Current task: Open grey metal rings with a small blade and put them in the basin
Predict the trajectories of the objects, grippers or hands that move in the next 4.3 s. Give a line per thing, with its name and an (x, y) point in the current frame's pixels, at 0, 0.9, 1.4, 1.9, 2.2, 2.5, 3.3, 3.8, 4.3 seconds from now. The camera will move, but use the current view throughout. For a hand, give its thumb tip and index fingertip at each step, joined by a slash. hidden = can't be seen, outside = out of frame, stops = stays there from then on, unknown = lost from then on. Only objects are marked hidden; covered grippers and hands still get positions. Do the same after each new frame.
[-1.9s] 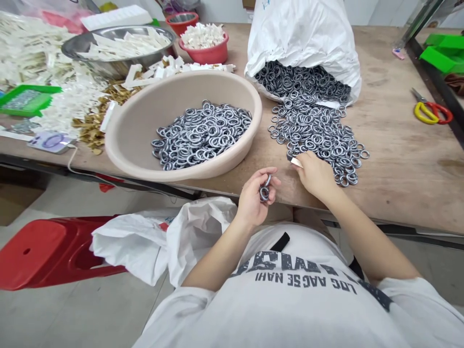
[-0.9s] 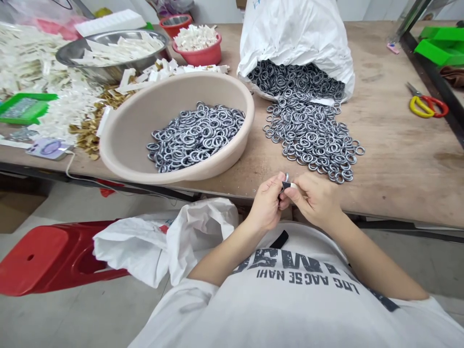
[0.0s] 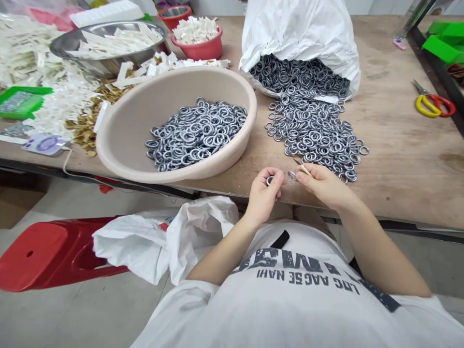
small blade with white handle: (304, 169) (291, 191) (296, 157) (303, 154) (300, 184) (301, 187) (288, 192) (294, 173) (300, 156)
handful of grey metal rings: (270, 181) (283, 191) (272, 194) (264, 189) (278, 186) (282, 189) (280, 192) (277, 198) (265, 187)
left hand: (282, 173)/(282, 178) (283, 173)/(286, 190) (275, 179)/(280, 196) (265, 167)/(270, 176) (285, 172)/(291, 180) (285, 175)/(288, 185) (280, 173)/(282, 192) (280, 184)/(282, 203) (267, 171)/(272, 173)
right hand: (293, 172)/(296, 180) (287, 196)/(297, 202) (290, 159)/(296, 161) (291, 157)/(292, 160) (289, 184)/(290, 183) (290, 189)/(291, 178) (283, 198)/(294, 200) (294, 162)/(298, 168) (286, 158)/(287, 164)

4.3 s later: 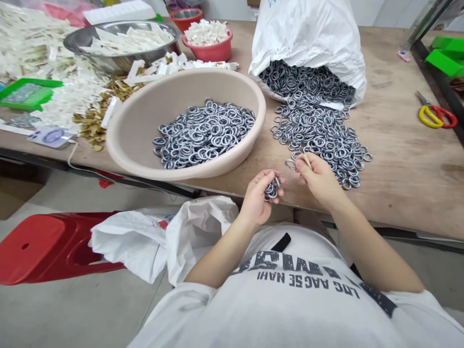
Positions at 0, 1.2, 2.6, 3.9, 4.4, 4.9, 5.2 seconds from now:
small blade with white handle: (307, 160) (294, 194) (313, 163) (314, 179) (300, 186) (286, 195) (300, 174)
handful of grey metal rings: (272, 189) (284, 195) (277, 188) (292, 200) (287, 197) (252, 190) (267, 191)
left hand: (275, 173)/(278, 176) (291, 181)/(288, 195) (284, 171)/(285, 175) (302, 181)/(298, 191) (297, 182)/(291, 192) (259, 180)/(260, 180) (278, 183)/(273, 185)
right hand: (294, 161)/(294, 167) (292, 200)/(301, 204) (304, 163)/(306, 167) (304, 179)/(297, 174) (298, 191)/(305, 198) (284, 198)/(287, 193) (298, 179)/(297, 179)

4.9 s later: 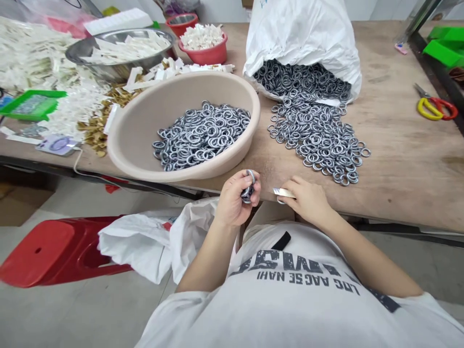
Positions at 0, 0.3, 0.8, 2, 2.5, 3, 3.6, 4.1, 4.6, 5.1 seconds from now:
small blade with white handle: (283, 192) (296, 171) (303, 178) (291, 190) (293, 186) (223, 92) (355, 122) (341, 135) (322, 161) (321, 169)
handful of grey metal rings: (248, 189) (263, 189) (283, 187) (282, 190) (278, 180) hidden hidden hidden hidden hidden
handful of grey metal rings: hidden hidden hidden hidden hidden hidden hidden hidden (300, 161) (306, 182)
left hand: (254, 178)/(256, 178) (273, 181)/(269, 183) (292, 180)/(290, 182) (292, 177)/(285, 184) (291, 177)/(284, 180) (182, 94)/(187, 97) (297, 100)/(285, 99) (291, 142)/(290, 141) (304, 154)/(300, 161) (312, 178)/(308, 188)
right hand: (281, 196)/(284, 191) (295, 176)/(294, 177) (292, 176)/(289, 177) (287, 196)/(300, 200) (279, 192)/(283, 170) (200, 88)/(207, 82) (353, 123)/(350, 122) (337, 134)/(332, 125) (307, 158)/(303, 157) (306, 170)/(304, 176)

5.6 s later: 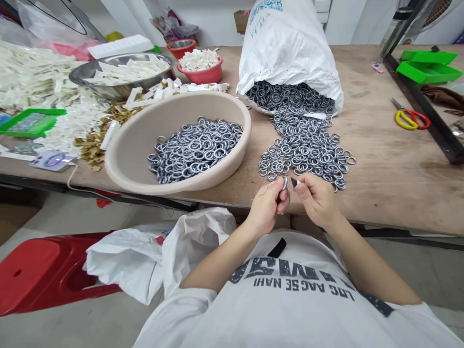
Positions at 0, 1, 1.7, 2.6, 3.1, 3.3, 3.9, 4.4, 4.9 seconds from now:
small blade with white handle: (296, 183) (284, 170) (295, 187) (280, 195) (271, 176) (285, 168) (288, 182) (273, 197) (284, 176)
handful of grey metal rings: (283, 184) (266, 191) (281, 190) (276, 194) (248, 194) (252, 199) (272, 192) (269, 193) (260, 197)
left hand: (284, 177)/(283, 197) (268, 185)/(271, 179) (280, 182)/(283, 193) (278, 181)/(277, 195) (248, 185)/(250, 180) (253, 181)/(256, 185) (270, 180)/(273, 197) (267, 179)/(269, 194) (260, 186)/(264, 200)
right hand: (294, 185)/(292, 190) (285, 172)/(288, 170) (280, 190)/(281, 180) (276, 200)/(288, 207) (271, 178)/(272, 176) (276, 171)/(279, 175) (279, 185)/(278, 186) (269, 202)/(280, 204) (279, 177)/(285, 176)

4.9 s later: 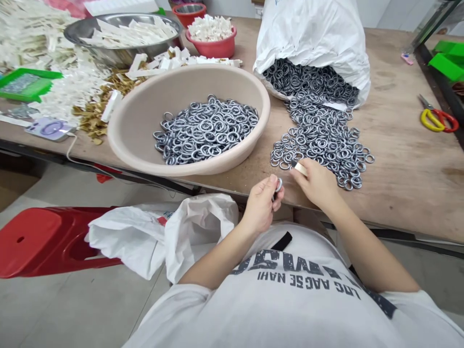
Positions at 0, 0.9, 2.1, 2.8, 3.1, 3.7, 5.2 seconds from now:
small blade with white handle: (299, 168) (308, 191) (300, 194) (310, 168) (315, 175) (308, 175) (314, 174)
handful of grey metal rings: (277, 189) (297, 186) (295, 191) (277, 193) (299, 186) (295, 190) (287, 187)
left hand: (280, 177)/(280, 192) (297, 176)/(298, 191) (298, 179)/(294, 195) (281, 174)/(283, 179) (301, 174)/(298, 184) (297, 173)/(297, 189) (303, 179)/(301, 187)
right hand: (295, 169)/(300, 169) (295, 195)/(298, 177) (298, 197)/(308, 206) (302, 169)/(303, 175) (304, 173)/(304, 182) (308, 182)/(300, 178) (312, 177)/(313, 185)

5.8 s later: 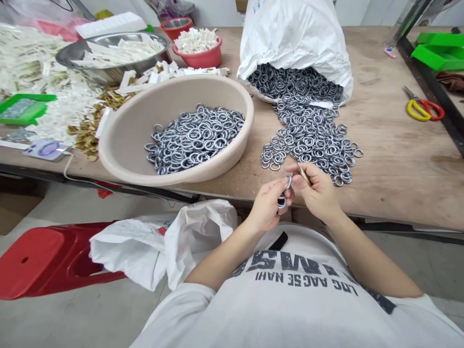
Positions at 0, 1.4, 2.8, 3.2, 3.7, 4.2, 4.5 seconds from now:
small blade with white handle: (303, 174) (298, 178) (284, 162) (293, 159) (298, 177) (288, 189) (288, 166)
handful of grey metal rings: (283, 195) (273, 188) (268, 197) (261, 190) (279, 193) (278, 198) (274, 202)
left hand: (290, 177)/(288, 195) (277, 171)/(278, 179) (275, 182)/(277, 193) (265, 174)/(267, 178) (282, 175)/(283, 189) (281, 177)/(282, 188) (280, 187)/(280, 200)
right hand: (294, 177)/(289, 174) (287, 171)/(289, 182) (281, 167)/(285, 161) (280, 163)/(289, 168) (286, 175)/(291, 185) (283, 193)/(298, 204) (284, 169)/(293, 179)

